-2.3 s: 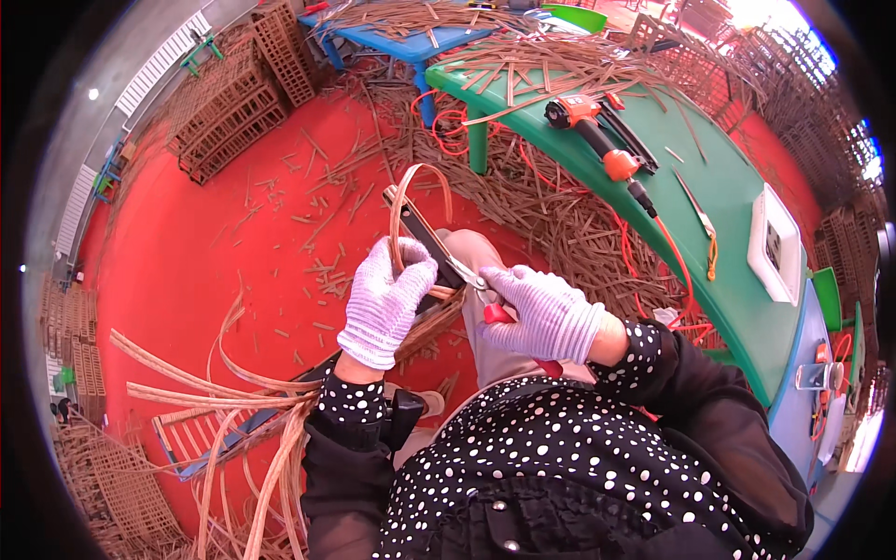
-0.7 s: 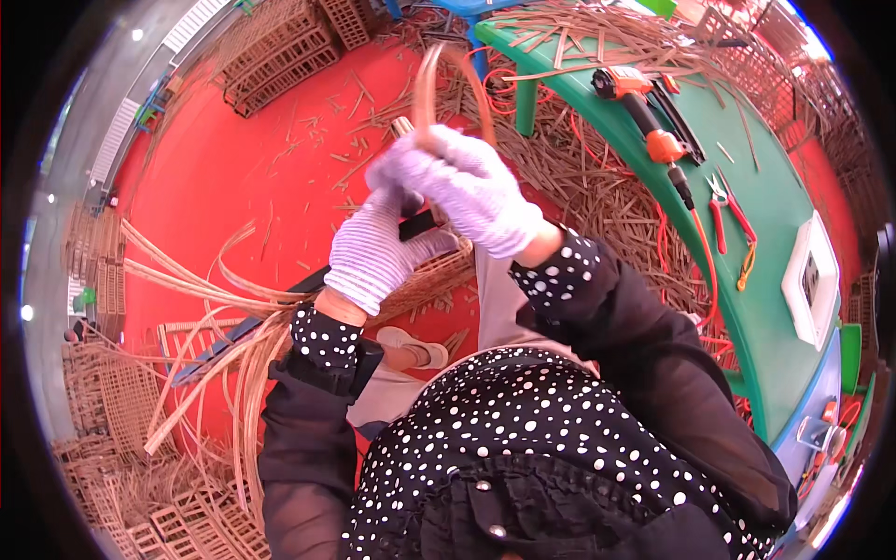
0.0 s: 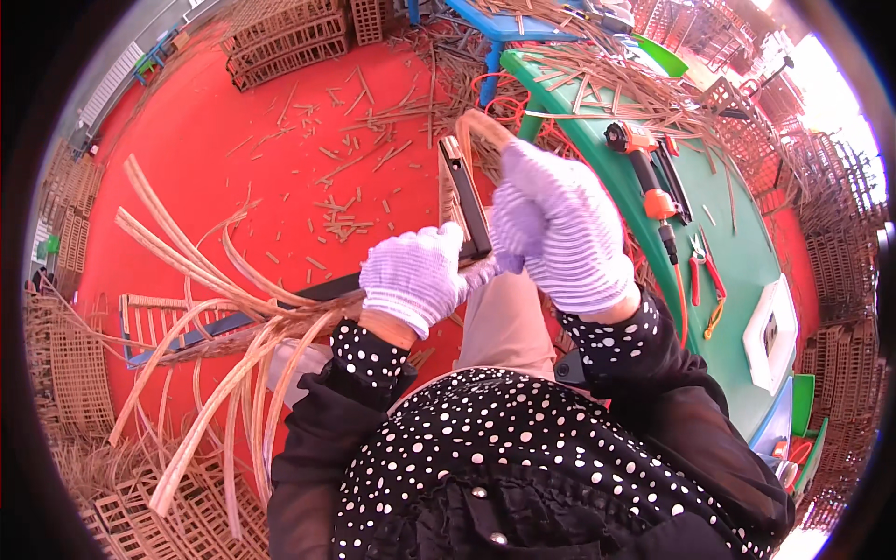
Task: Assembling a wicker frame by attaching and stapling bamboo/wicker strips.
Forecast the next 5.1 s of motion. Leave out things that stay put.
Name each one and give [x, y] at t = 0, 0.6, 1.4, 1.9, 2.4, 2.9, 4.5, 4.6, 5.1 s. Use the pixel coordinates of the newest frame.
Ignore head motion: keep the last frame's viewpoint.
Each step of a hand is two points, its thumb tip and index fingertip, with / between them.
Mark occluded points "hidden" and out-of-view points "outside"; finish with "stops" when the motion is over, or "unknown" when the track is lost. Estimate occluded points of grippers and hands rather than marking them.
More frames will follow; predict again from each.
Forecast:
woven wicker frame with black metal rim: [343, 301] [401, 309] [403, 302] [417, 290] [425, 292] [410, 298] [426, 319] [423, 314] [431, 300]
orange pneumatic staple gun: [645, 171] [645, 171] [645, 171] [645, 171] [651, 162] [663, 153] [536, 237] [559, 218] [677, 175]
curved wicker strip piece: [479, 126] [441, 108] [444, 138] [449, 136] [446, 131] [438, 121] [439, 132] [441, 133] [446, 157]
left hand: [492, 270]/[443, 249] [494, 237]/[448, 246] [486, 188]/[475, 223] [482, 172]/[469, 213] [476, 183]/[466, 223] [485, 178]/[470, 221] [506, 187]/[490, 241] [495, 177]/[483, 233] [469, 214]/[446, 187]
right hand: [510, 157]/[503, 202] [435, 152]/[429, 179] [472, 297]/[501, 271] [477, 290]/[490, 272] [630, 180]/[660, 160] [671, 172]/[672, 190] [602, 297]/[598, 277] [623, 267]/[615, 252] [657, 181]/[664, 178]

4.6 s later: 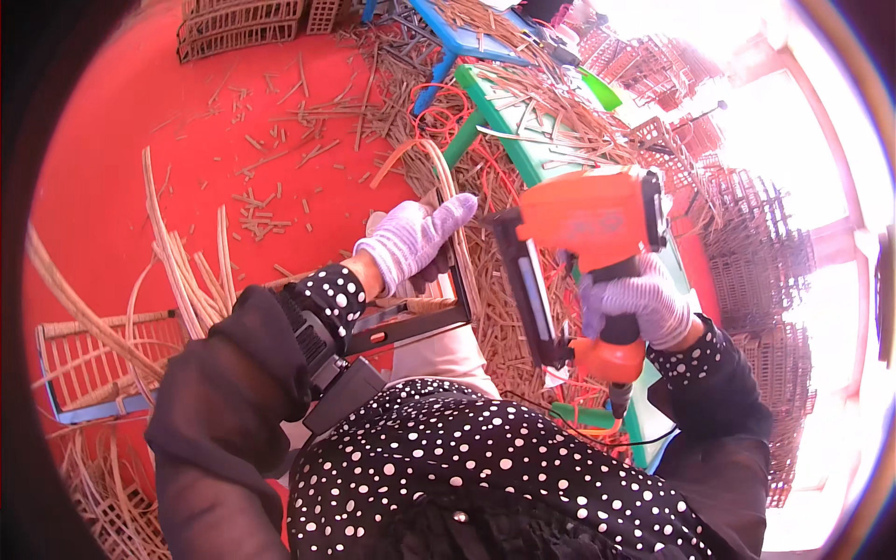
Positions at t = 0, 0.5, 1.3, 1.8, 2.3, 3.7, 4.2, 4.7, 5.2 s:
woven wicker frame with black metal rim: [385, 330] [322, 338] [257, 317] [244, 330] [332, 309] [224, 341] [220, 337] [243, 333] [243, 333]
orange pneumatic staple gun: [591, 259] [605, 206] stops
red-handled cutting shears: hidden hidden [650, 276] [547, 235] [505, 229] [648, 310] stops
curved wicker strip piece: [424, 144] [454, 163] [490, 134] [396, 72] [444, 91] [489, 116] [612, 222] [644, 287] [635, 289]
left hand: [475, 198]/[448, 250] [441, 230]/[414, 199] [481, 266]/[460, 267] [464, 242]/[459, 232] [444, 196]/[446, 187] [458, 244]/[464, 232] [442, 272]/[436, 252] [388, 270]/[383, 251] [334, 307]/[327, 289]
right hand: [596, 293]/[585, 280] [586, 208]/[591, 205] [637, 284]/[640, 284] [539, 255]/[542, 210] [506, 245]/[492, 189] [545, 241]/[522, 223] [588, 224]/[575, 230] [642, 297]/[648, 292] [487, 283]/[504, 257]

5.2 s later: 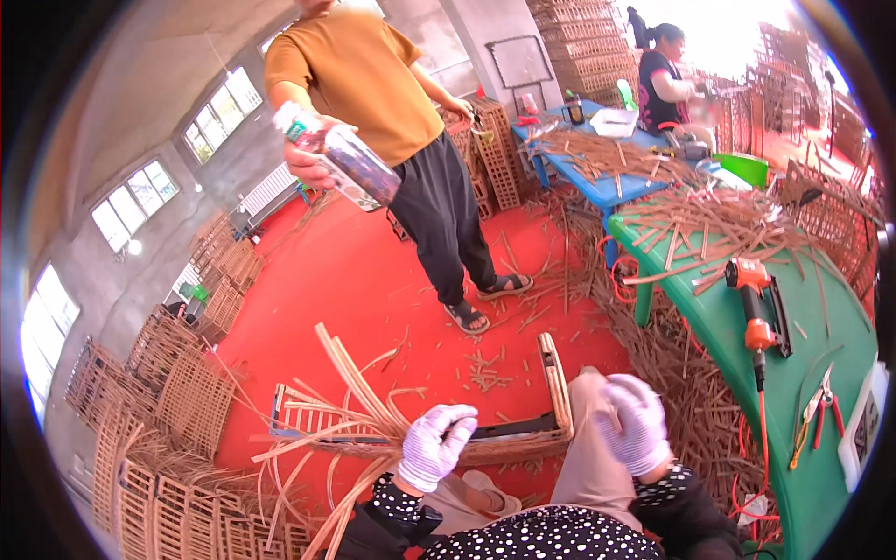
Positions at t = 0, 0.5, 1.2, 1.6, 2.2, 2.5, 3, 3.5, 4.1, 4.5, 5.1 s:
woven wicker frame with black metal rim: [448, 448] [439, 436] [466, 446] [411, 419] [422, 413] [424, 419] [484, 391] [485, 383] [426, 401] [422, 401] [487, 406]
left hand: [472, 422]/[470, 411] [437, 438]/[440, 416] [515, 390]/[517, 383] [492, 428]/[500, 422] [536, 385]/[513, 369] [529, 383]/[514, 364] [524, 290]/[496, 293] [515, 282]/[488, 288] [479, 270]/[471, 272] [483, 272]/[477, 273] [533, 334]/[522, 325]
right hand: [600, 414]/[608, 391] [547, 422]/[542, 400] [509, 401]/[513, 382] [526, 353]/[519, 360] [538, 319]/[531, 338] [503, 331]/[506, 352] [639, 368]/[631, 370] [584, 408]/[577, 410] [557, 465]/[537, 464] [545, 457]/[553, 461] [543, 451]/[552, 437]

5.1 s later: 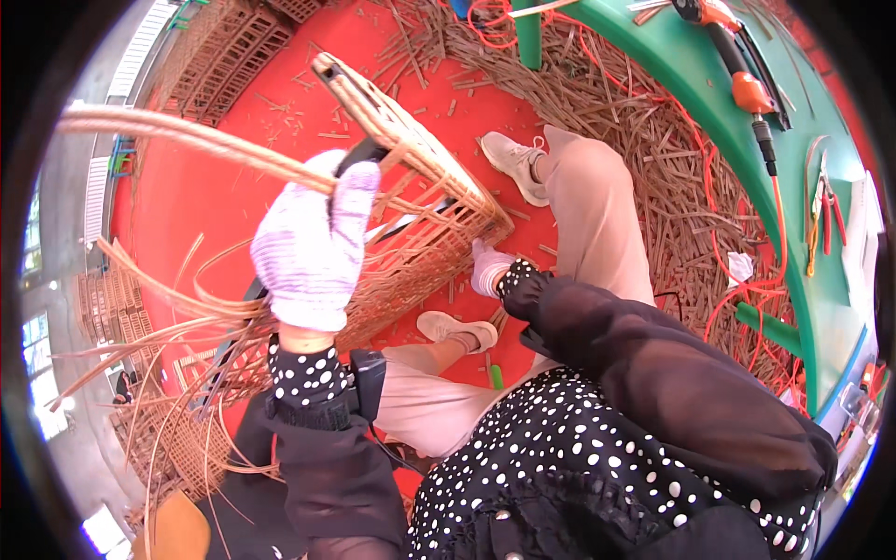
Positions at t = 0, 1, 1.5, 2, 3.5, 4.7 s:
woven wicker frame with black metal rim: [385, 252] [313, 376] [329, 380] [376, 345] [524, 324] [385, 356]
left hand: [363, 170]/[339, 160] [442, 265]/[392, 248] [426, 284]/[419, 275] [320, 316]/[335, 282] [480, 227]/[478, 226] [433, 254]/[437, 254]
right hand: [480, 272]/[482, 247] [320, 305]/[311, 261] [302, 428]/[304, 406] [541, 180]/[524, 162] [561, 198]/[549, 171] [762, 87]/[767, 74]

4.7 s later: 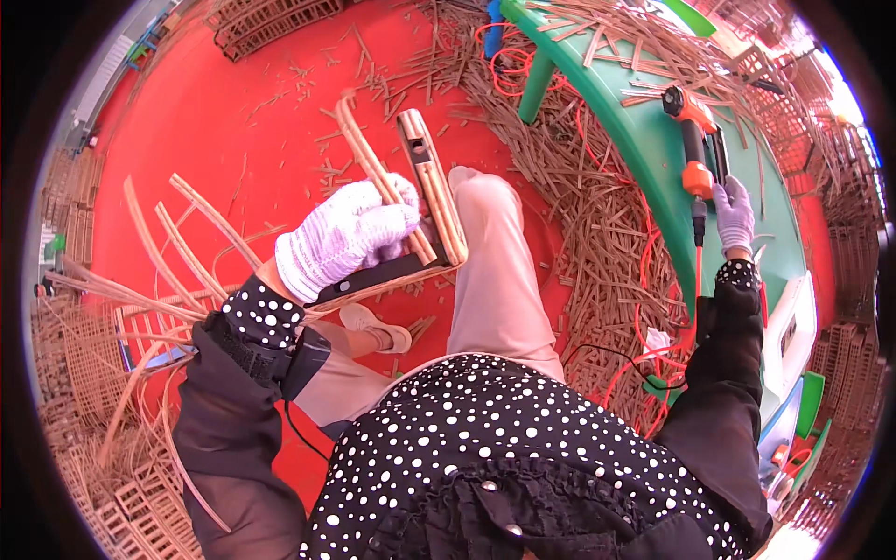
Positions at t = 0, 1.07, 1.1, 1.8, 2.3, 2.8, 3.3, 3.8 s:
woven wicker frame with black metal rim: [343, 287] [286, 294] [285, 295] [298, 308] [352, 310] [364, 306] [369, 305] [371, 299]
orange pneumatic staple gun: [696, 140] [696, 130] [695, 129] [724, 137] [721, 293] [667, 285] [625, 292] [617, 273]
left hand: [414, 214]/[412, 220] [438, 262]/[437, 246] [438, 263]/[437, 247] [442, 252]/[444, 235] [447, 238]/[454, 217] [455, 233]/[443, 216] [459, 232]/[444, 216] [454, 225]/[432, 208]
right hand: [719, 184]/[729, 176] [677, 133]/[713, 122] [677, 133]/[714, 123] [714, 132]/[717, 133] [684, 374]/[683, 324] [642, 351]/[623, 325] [607, 369]/[589, 346] [601, 373]/[594, 336]

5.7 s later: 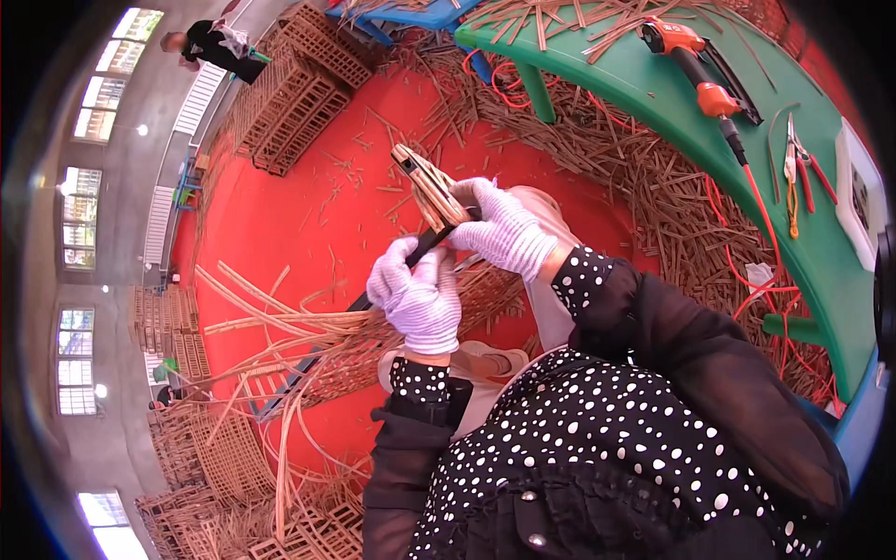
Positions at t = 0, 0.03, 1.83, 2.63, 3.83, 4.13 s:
woven wicker frame with black metal rim: [378, 322] [378, 326] [368, 348] [389, 359] [386, 358] [399, 346]
left hand: [444, 256]/[435, 249] [450, 254]/[440, 247] [482, 237]/[451, 233] [492, 261]/[454, 256] [470, 311]/[443, 288] [496, 253]/[496, 237]
right hand: [448, 234]/[451, 196] [447, 235]/[450, 196] [524, 170]/[505, 165] [476, 223]/[506, 276] [477, 264]/[459, 248] [472, 249]/[451, 246]

